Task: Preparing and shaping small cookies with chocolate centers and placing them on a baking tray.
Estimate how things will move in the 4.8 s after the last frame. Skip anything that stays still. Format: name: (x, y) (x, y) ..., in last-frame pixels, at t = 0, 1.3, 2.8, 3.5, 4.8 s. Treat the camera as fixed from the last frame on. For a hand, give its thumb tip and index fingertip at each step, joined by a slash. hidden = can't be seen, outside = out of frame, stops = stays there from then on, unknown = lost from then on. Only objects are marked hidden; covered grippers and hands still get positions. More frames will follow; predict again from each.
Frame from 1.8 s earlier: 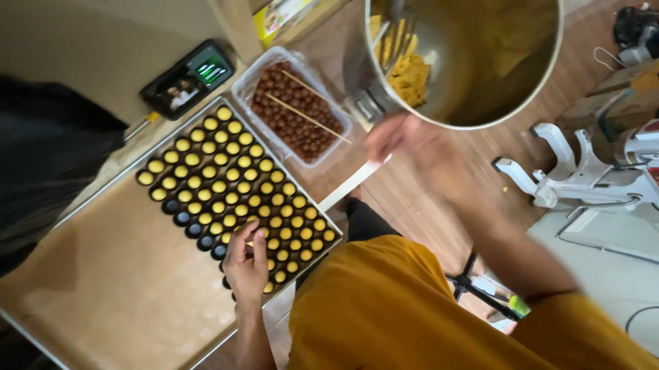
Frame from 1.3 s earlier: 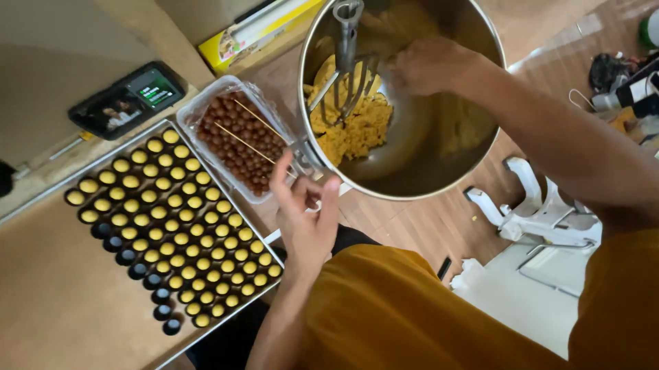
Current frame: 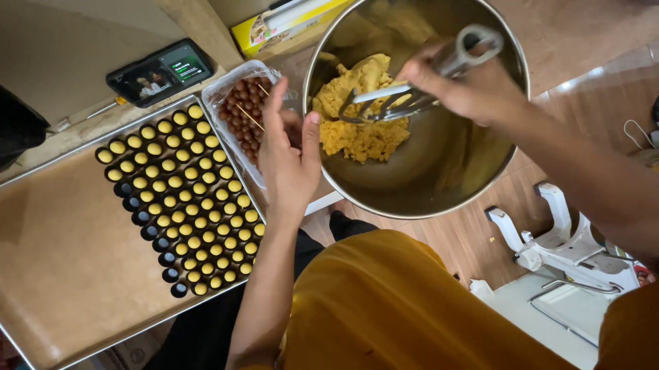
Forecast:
metal mixer paddle: (410, 92) (372, 69) (379, 113) (370, 125) (392, 142)
left hand: (312, 118)/(279, 82) outside (386, 72)/(415, 6) (343, 63)/outside (415, 117)/(413, 66)
right hand: (401, 80)/(407, 81) (507, 65)/(431, 40) (411, 106)/(394, 93) (411, 87)/(403, 54) (391, 89)/(410, 51)

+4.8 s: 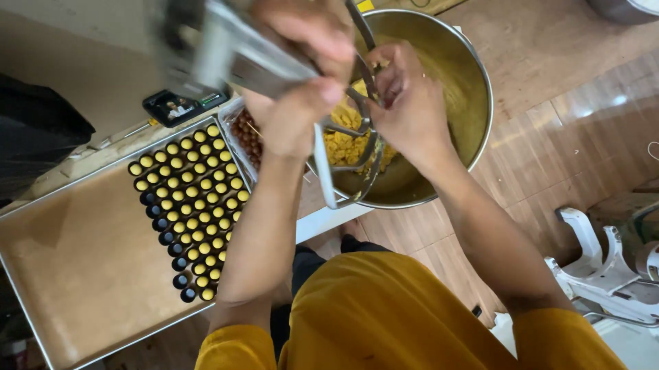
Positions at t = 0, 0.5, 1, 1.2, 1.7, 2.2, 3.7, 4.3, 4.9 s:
metal mixer paddle: (324, 108) (294, 104) (283, 107) (277, 104) (282, 102) (289, 105) hidden (293, 147) (310, 160)
small piece of yellow dough: hidden hidden hidden hidden hidden hidden (404, 146) (434, 141) (400, 117)
left hand: (332, 82)/(327, 45) (238, 63)/(227, 29) (155, 81)/(138, 35) (198, 102)/(140, 69) (179, 88)/(155, 47) (219, 106)/(187, 105) unknown
right hand: (363, 94)/(373, 60) (404, 116)/(401, 111) (414, 97)/(396, 123) (408, 104)/(392, 128) (406, 117)/(384, 146) (407, 109)/(388, 129) (426, 156)/(404, 144) (438, 132)/(423, 140) (381, 124)/(385, 111)

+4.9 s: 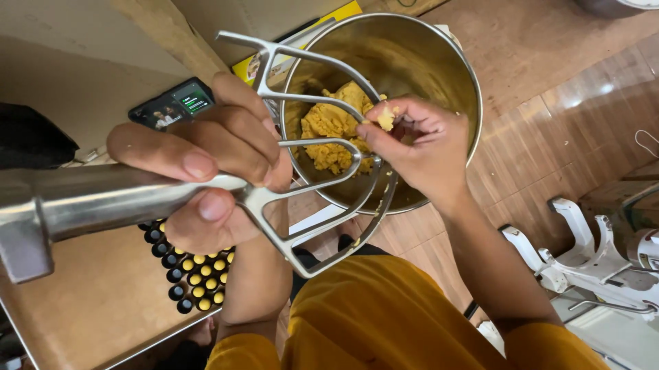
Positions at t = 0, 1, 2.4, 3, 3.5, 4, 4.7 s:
metal mixer paddle: (288, 170) (305, 85) (243, 124) (317, 82) (336, 56) (164, 23) hidden
small piece of yellow dough: (385, 118) (446, 119) (417, 80) (405, 92) (426, 78) (372, 48) outside
left hand: (215, 189)/(187, 157) (259, 5)/(256, 15) (164, 114)/(137, 99) (288, 11)/outside outside unknown
right hand: (366, 126)/(371, 113) (441, 132)/(432, 124) (422, 76)/(408, 83) (417, 83)/(392, 87) (443, 66)/(410, 68) (413, 57)/(360, 42) outside

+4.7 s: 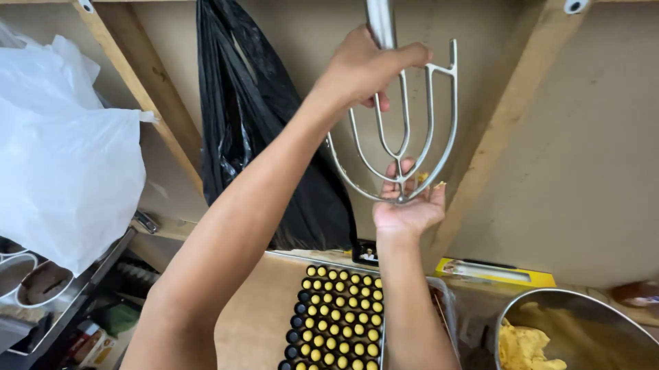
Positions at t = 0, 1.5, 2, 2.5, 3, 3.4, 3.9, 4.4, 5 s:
small piece of yellow dough: (424, 179) (458, 266) (569, 367) (542, 327) (526, 313) (515, 304) (599, 347) (554, 336) (538, 333)
left hand: (426, 53)/(397, 73) (368, 83)/(356, 67) (375, 297)/(381, 281) (417, 369)/(418, 355) outside outside/(429, 359) outside/(473, 362) (530, 298)/(556, 295) (521, 296)/(547, 295)
right hand: (444, 182)/(426, 168) (482, 271)/(450, 255) (573, 366)/(561, 368) (539, 324)/(544, 323) (491, 319)/(493, 310) (510, 309)/(516, 311) (610, 342)/(588, 340) (560, 340)/(555, 322) (581, 360)/(543, 319)

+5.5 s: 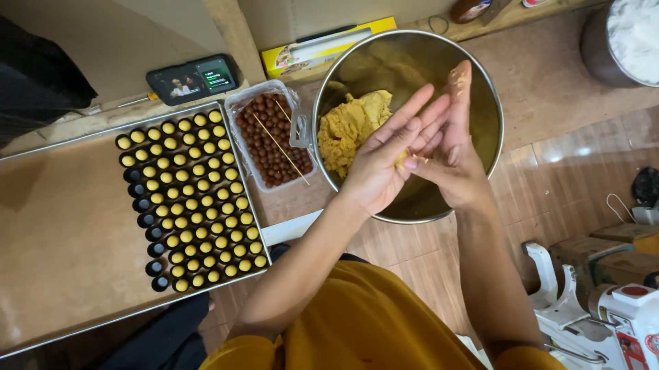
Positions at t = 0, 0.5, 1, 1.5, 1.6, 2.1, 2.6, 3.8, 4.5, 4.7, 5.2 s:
small piece of yellow dough: (402, 159) (393, 159) (290, 144) (272, 152) (278, 148) (364, 108) (364, 116) hidden hidden hidden hidden
left hand: (407, 119)/(429, 87) (391, 118)/(411, 84) (275, 108)/(286, 78) (259, 120)/(273, 93) (266, 117)/(281, 89) (350, 68)/(371, 38) (342, 78)/(371, 46) (454, 208)/(519, 142) (466, 204)/(518, 153) (477, 199)/(523, 134) (471, 196)/(515, 122)
right hand: (402, 158)/(466, 74) (388, 151)/(448, 82) (376, 106)/(373, 95) (376, 85)/(381, 86) (370, 82)/(370, 80) (380, 128)/(367, 100) (429, 145)/(425, 72) (456, 113)/(393, 75) (452, 100)/(394, 81) (474, 123)/(411, 77) (487, 119)/(441, 70)

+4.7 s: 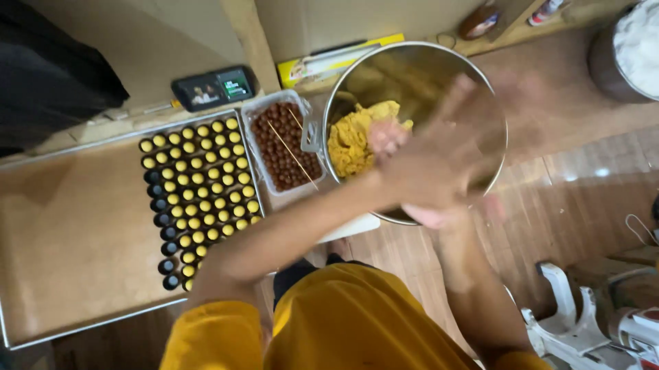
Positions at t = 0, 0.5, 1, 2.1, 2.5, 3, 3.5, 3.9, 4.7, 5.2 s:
small piece of yellow dough: hidden hidden hidden (420, 160) (425, 176) (424, 181) (423, 187) hidden hidden (424, 207)
left hand: (500, 219)/(545, 156) (494, 215)/(537, 145) (489, 213)/(542, 174) (398, 104)/(445, 89) (402, 111)/(451, 119) (383, 121)/(420, 108) (418, 135)/(433, 92) (447, 209)/(448, 124) (446, 255)/(473, 202) (431, 260)/(494, 208)
right hand: (493, 144)/(433, 99) (508, 141)/(460, 93) (483, 138)/(411, 100) (486, 125)/(483, 66) (497, 148)/(497, 71) (437, 173)/(421, 108) (502, 176)/(501, 104) (502, 166)/(452, 107) (450, 160)/(392, 128) (480, 213)/(438, 151)

